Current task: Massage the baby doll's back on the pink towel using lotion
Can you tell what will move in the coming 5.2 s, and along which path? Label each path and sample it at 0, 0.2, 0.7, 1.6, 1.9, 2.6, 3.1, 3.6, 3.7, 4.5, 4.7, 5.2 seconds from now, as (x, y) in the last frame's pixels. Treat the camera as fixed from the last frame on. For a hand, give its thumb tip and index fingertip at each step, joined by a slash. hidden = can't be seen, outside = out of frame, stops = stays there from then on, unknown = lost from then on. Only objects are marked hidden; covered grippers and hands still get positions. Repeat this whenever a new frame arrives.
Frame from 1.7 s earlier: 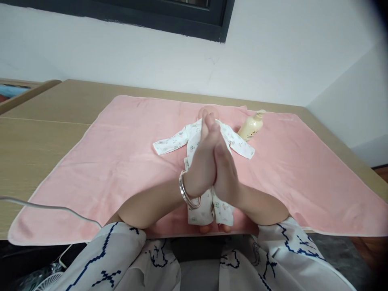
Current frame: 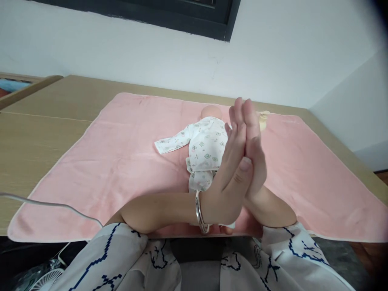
left hand: (247, 156)/(249, 119) (226, 128)/(254, 99) (202, 102)/(212, 102) (199, 123)/(203, 128) (199, 123)/(203, 129) (200, 124)/(203, 128) (199, 125)/(203, 125) (199, 125)/(203, 124) (199, 125)/(202, 124) (201, 129)/(205, 131) stops
right hand: (254, 135)/(252, 95) (220, 182)/(227, 126) (209, 138)/(198, 117) (208, 134)/(217, 125) (204, 134)/(202, 125) (209, 130)/(214, 121) (208, 132)/(208, 122) (208, 133)/(206, 124) (208, 133)/(206, 125) (210, 134)/(208, 127) stops

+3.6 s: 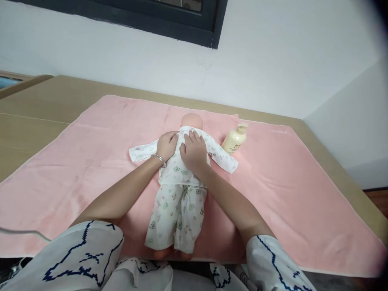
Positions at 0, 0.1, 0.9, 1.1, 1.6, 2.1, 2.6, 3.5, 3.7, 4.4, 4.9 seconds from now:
baby doll in white patterned pajamas: (183, 178) (184, 178) (172, 177) (170, 176) (170, 175) (172, 176) (177, 179) stops
left hand: (177, 135)/(182, 133) (176, 135)/(182, 134) (179, 139)/(184, 140) (180, 139)/(184, 140) (181, 140)/(185, 139) (180, 138)/(184, 136) (177, 138)/(182, 134) (185, 145)/(187, 136) (186, 142)/(187, 134) (186, 145)/(188, 136) (186, 148)/(189, 139)
right hand: (183, 144)/(184, 135) (183, 144)/(183, 135) (185, 146)/(185, 137) (186, 146)/(186, 137) (185, 146)/(186, 137) (191, 147)/(187, 139) (186, 147)/(192, 136) (191, 142)/(198, 133) (188, 148)/(192, 142) (191, 142)/(194, 139) (192, 141)/(194, 139)

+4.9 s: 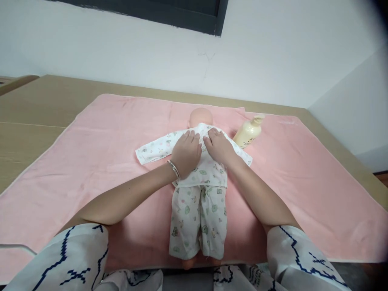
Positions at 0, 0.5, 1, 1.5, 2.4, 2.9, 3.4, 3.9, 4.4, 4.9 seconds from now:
left hand: (200, 144)/(201, 134) (199, 142)/(199, 133) (197, 139)/(195, 130) (194, 137)/(194, 132) (195, 141)/(198, 133) (195, 138)/(194, 131) stops
right hand: (206, 137)/(205, 135) (205, 141)/(200, 137) (203, 143)/(202, 134) (199, 145)/(202, 133) (203, 139)/(205, 128) (202, 141)/(203, 132) (200, 145)/(202, 135) stops

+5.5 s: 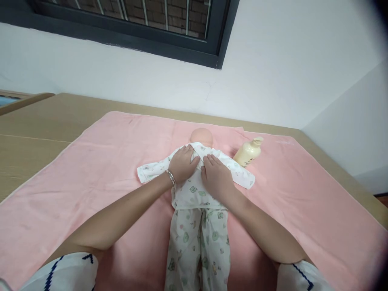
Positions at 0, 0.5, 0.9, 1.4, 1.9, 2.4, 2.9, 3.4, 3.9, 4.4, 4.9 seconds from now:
left hand: (197, 157)/(194, 149) (199, 161)/(200, 151) (199, 161)/(201, 151) (199, 161)/(202, 151) (197, 156)/(194, 148) (198, 158)/(197, 149) (199, 160)/(198, 151) (201, 162)/(201, 155) (200, 162)/(199, 153) (200, 162)/(199, 155) (199, 161)/(201, 152)
right hand: (203, 166)/(204, 156) (204, 158)/(205, 150) (205, 158)/(204, 150) (205, 158)/(204, 151) (202, 166)/(204, 155) (203, 162)/(207, 152) (204, 158)/(206, 147) (204, 157)/(206, 148) (204, 159)/(204, 152) (204, 160)/(205, 152) (203, 165)/(205, 155)

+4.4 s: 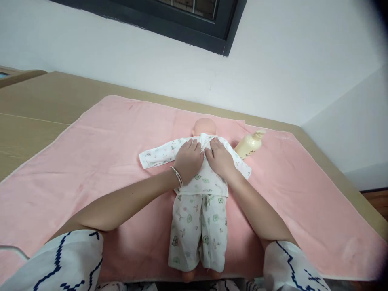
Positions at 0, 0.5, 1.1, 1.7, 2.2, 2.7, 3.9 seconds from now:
left hand: (202, 151)/(201, 144) (201, 150)/(203, 142) (200, 151)/(202, 142) (200, 151)/(202, 141) (232, 129)/(233, 131) (245, 122)/(252, 125) (207, 126)/(226, 127)
right hand: (206, 149)/(208, 142) (205, 154)/(207, 145) (207, 150)/(209, 136) (207, 150)/(206, 138) (256, 141)/(255, 126) (254, 136)/(248, 131) (202, 155)/(204, 131)

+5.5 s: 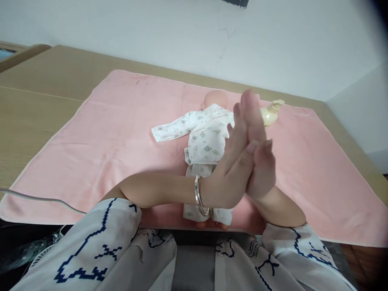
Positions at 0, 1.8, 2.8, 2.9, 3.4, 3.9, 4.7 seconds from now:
right hand: (258, 141)/(250, 90) (232, 151)/(230, 105) (215, 118)/(224, 111) (215, 118)/(223, 111) (213, 121)/(216, 110) (212, 127)/(212, 117) (211, 124)/(214, 111)

